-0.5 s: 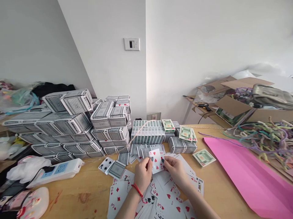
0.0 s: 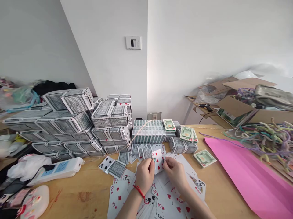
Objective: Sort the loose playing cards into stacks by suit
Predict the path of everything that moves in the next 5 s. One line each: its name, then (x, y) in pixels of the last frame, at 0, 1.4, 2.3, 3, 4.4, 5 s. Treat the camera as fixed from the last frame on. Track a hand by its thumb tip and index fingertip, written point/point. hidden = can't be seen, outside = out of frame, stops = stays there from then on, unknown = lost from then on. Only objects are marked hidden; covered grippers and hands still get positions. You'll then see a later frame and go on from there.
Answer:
three of hearts card folded together with a second card: (157, 161) (157, 161) (155, 166) (153, 164) (159, 166) (159, 167)
left hand: (153, 161)/(150, 171) (151, 161)/(148, 170) (163, 165)/(159, 159) (157, 160)/(157, 162) (154, 160)/(157, 161) (154, 161)/(156, 158)
right hand: (164, 162)/(162, 164) (165, 162)/(162, 165) (162, 169)/(163, 171) (160, 170)/(163, 175) (166, 159)/(166, 163) (165, 160)/(163, 161)

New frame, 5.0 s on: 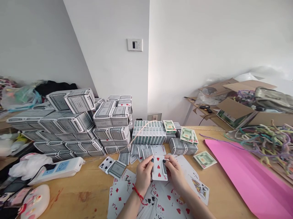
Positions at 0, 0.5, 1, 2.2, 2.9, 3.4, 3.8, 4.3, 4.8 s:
three of hearts card folded together with a second card: (159, 168) (159, 167) (159, 167) (160, 172) (159, 171) (158, 172) (156, 161) (159, 165) (157, 172)
left hand: (154, 161)/(156, 158) (154, 161)/(155, 156) (153, 161)/(155, 157) (153, 164)/(156, 166) (160, 163)/(159, 169) (154, 159)/(152, 171) (157, 160)/(157, 160) (156, 160)/(156, 165) (155, 163)/(155, 170)
right hand: (166, 161)/(163, 161) (165, 160)/(163, 156) (165, 160)/(161, 155) (165, 161)/(162, 162) (163, 162)/(162, 168) (164, 162)/(161, 168) (166, 160)/(163, 163) (166, 159)/(165, 165) (161, 165)/(162, 171)

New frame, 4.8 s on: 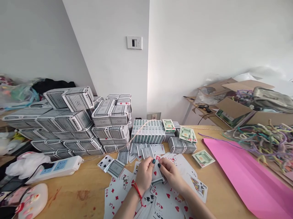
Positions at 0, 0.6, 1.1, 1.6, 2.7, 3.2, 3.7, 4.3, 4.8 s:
three of hearts card folded together with a second card: (156, 171) (157, 164) (157, 165) (157, 169) (156, 163) (157, 165) (159, 166) stops
left hand: (154, 162)/(154, 169) (153, 161)/(156, 159) (152, 161)/(156, 162) (150, 163)/(154, 164) (152, 159)/(154, 158) (153, 159)/(156, 156) (154, 160)/(157, 158) (154, 162)/(156, 160) (152, 162)/(154, 164)
right hand: (160, 164)/(161, 169) (164, 159)/(161, 160) (163, 161)/(162, 162) (164, 161)/(161, 162) (158, 163)/(160, 165) (163, 159)/(158, 161) (162, 159)/(155, 164) (161, 158)/(156, 164) (163, 158)/(154, 169)

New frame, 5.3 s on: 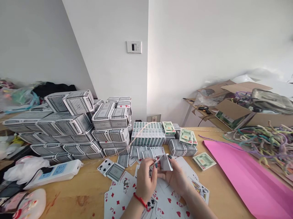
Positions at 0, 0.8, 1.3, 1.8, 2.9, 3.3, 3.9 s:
three of hearts card folded together with a second card: (163, 164) (158, 167) (158, 169) (158, 168) (157, 169) (158, 170) (159, 162)
left hand: (154, 167)/(155, 164) (155, 169)/(153, 167) (158, 173)/(158, 162) (160, 175)/(158, 161) (160, 171)/(158, 161) (159, 173)/(159, 160) (155, 162)/(157, 158)
right hand: (168, 158)/(160, 160) (165, 161)/(160, 161) (163, 163)/(159, 161) (160, 164)/(158, 160) (157, 169)/(154, 166) unknown

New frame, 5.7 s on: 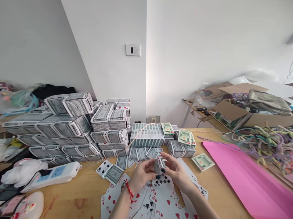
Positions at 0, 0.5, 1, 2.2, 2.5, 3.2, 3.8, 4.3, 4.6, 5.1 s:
three of hearts card folded together with a second card: (159, 165) (159, 165) (159, 165) (159, 166) (158, 164) (157, 163) (156, 163) (156, 165) (157, 162) (155, 170)
left hand: (161, 177)/(160, 162) (160, 176)/(158, 160) (156, 176)/(157, 160) (157, 174)/(158, 160) (154, 171)/(155, 157) (152, 171)/(155, 157) (152, 170)/(154, 156) (153, 172)/(157, 158) (156, 166)/(151, 155) (150, 161)/(149, 173)
right hand: (164, 170)/(161, 155) (165, 165)/(161, 154) (164, 162)/(158, 159) (164, 163)/(160, 167) (165, 162)/(160, 166) (164, 162)/(159, 164) (160, 167)/(158, 161) (160, 166)/(158, 170) (162, 164)/(159, 162) (157, 171)/(157, 175)

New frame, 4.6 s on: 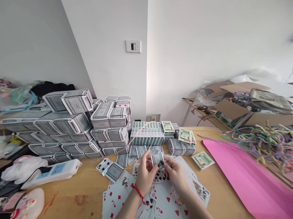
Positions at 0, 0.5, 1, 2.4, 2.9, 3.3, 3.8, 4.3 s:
three of hearts card folded together with a second card: (157, 159) (155, 168) (157, 159) (154, 151) stops
ace of hearts playing card: hidden hidden hidden (173, 179) (167, 163) (167, 159) (167, 157) (164, 167)
black-suited playing card: hidden hidden hidden (154, 169) (155, 167) (154, 162) (154, 162) (153, 165)
left hand: (156, 164)/(151, 153) (150, 159)/(149, 171) (154, 164)/(151, 175) (157, 168)/(161, 169) (157, 164)/(155, 171) (149, 160)/(149, 154) (154, 163)/(151, 173) (150, 160)/(149, 168)
right hand: (163, 161)/(160, 160) (157, 169)/(157, 173) (163, 161)/(162, 165) (177, 176)/(177, 169) (169, 159)/(170, 162) (171, 155)/(170, 157) (170, 155)/(169, 156) (167, 163)/(168, 167)

